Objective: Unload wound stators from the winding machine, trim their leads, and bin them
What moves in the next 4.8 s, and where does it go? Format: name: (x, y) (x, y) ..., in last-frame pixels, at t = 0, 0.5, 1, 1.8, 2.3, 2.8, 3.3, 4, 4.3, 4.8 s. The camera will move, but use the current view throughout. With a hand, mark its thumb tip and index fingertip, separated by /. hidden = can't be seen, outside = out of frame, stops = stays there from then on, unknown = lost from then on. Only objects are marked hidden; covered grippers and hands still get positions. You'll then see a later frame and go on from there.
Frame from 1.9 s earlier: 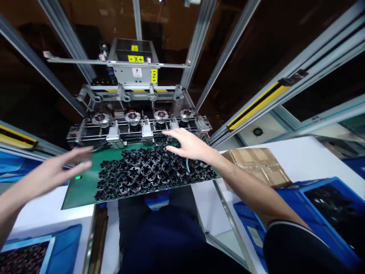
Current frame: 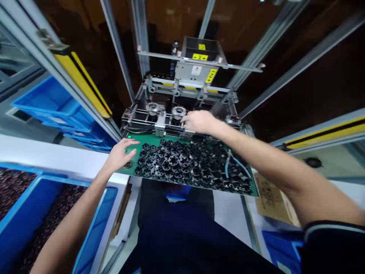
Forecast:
copper-wound stator: hidden (208, 113) (207, 113) (131, 148) (125, 160) hidden hidden hidden hidden hidden
copper-wound stator: (233, 119) (232, 118) (232, 117) (174, 122) (136, 149) hidden hidden hidden hidden hidden
unwound stator core: hidden hidden hidden hidden hidden hidden (141, 129) (157, 114) (164, 117) (182, 132)
unwound stator core: hidden hidden hidden hidden hidden hidden (152, 134) (197, 117) (194, 120) (218, 137)
left hand: (135, 150)/(138, 144) (209, 118)/(206, 109) (209, 119)/(202, 111) (138, 150)/(132, 153) (128, 155)/(126, 158) (142, 149)/(146, 147) (144, 131)/(140, 126) (164, 119)/(158, 113) (169, 120)/(161, 113) (185, 134)/(179, 129)
right hand: (184, 127)/(181, 124) (237, 123)/(235, 117) (228, 129)/(231, 127) (175, 131)/(175, 133) (138, 149)/(136, 148) (157, 150)/(152, 151) (154, 141)/(154, 140) (191, 122)/(194, 117) (190, 122)/(194, 120) (224, 140)/(209, 129)

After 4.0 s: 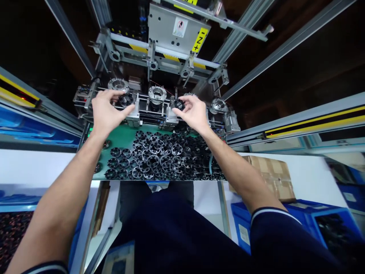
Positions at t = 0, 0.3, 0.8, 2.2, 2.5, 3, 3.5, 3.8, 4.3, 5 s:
unwound stator core: (125, 100) (134, 107) (159, 155) (132, 104) (130, 105) (91, 165) (84, 167) (86, 166) (104, 97) (118, 87)
unwound stator core: (180, 105) (177, 112) (215, 161) (176, 107) (174, 100) (159, 89) (158, 91) stops
left hand: (136, 108)/(126, 99) (142, 112)/(130, 100) (163, 166)/(153, 141) (135, 113)/(135, 100) (135, 114)/(132, 98) (96, 166)/(88, 159) (79, 170)/(83, 164) (79, 172)/(89, 163) (69, 172)/(89, 165) (72, 185)/(75, 185)
right hand: (173, 111)/(176, 103) (172, 114)/(177, 110) (231, 174)/(201, 139) (169, 115)/(172, 106) (166, 106)/(172, 94) (157, 96)/(156, 84) (155, 102)/(156, 88) (119, 138)/(115, 120) (96, 108)/(102, 93) (117, 93)/(114, 81)

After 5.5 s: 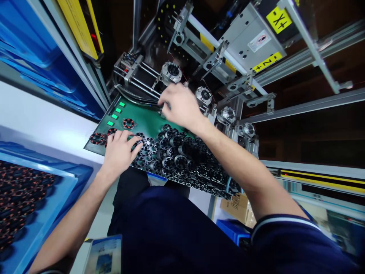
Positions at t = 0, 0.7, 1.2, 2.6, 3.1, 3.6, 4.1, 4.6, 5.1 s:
unwound stator core: hidden (143, 128) (225, 116) (304, 217) (309, 235) (271, 181) (219, 115) (227, 117) (206, 151)
unwound stator core: hidden (158, 124) (276, 137) outside outside (362, 222) (264, 137) (275, 130) (272, 124)
left hand: (140, 143)/(140, 140) (150, 132)/(144, 132) (231, 130)/(225, 109) (354, 247)/(283, 187) (346, 256)/(295, 211) (289, 196)/(267, 165) (228, 123)/(217, 106) (231, 128)/(226, 110) (214, 158)/(201, 140)
right hand: (159, 110)/(157, 108) (154, 130)/(155, 129) (265, 139)/(271, 127) outside/(356, 223) outside/(313, 209) (336, 217)/(308, 182) (249, 137)/(251, 128) (259, 132)/(263, 123) (258, 124)/(264, 116)

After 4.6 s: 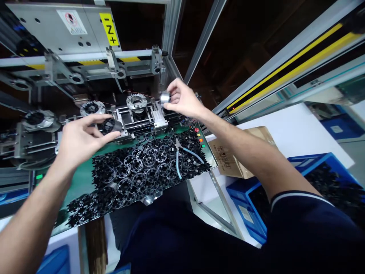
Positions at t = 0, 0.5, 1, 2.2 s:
unwound stator core: (111, 126) (90, 189) (94, 197) (105, 206)
unwound stator core: (165, 97) (175, 84) (173, 90) (144, 127)
left hand: (121, 134)/(110, 118) (94, 194)/(88, 176) (93, 200)/(93, 187) (110, 234)/(110, 190)
right hand: (162, 107)/(162, 93) (168, 93)/(171, 79) (167, 98)/(169, 88) (105, 232)/(86, 210)

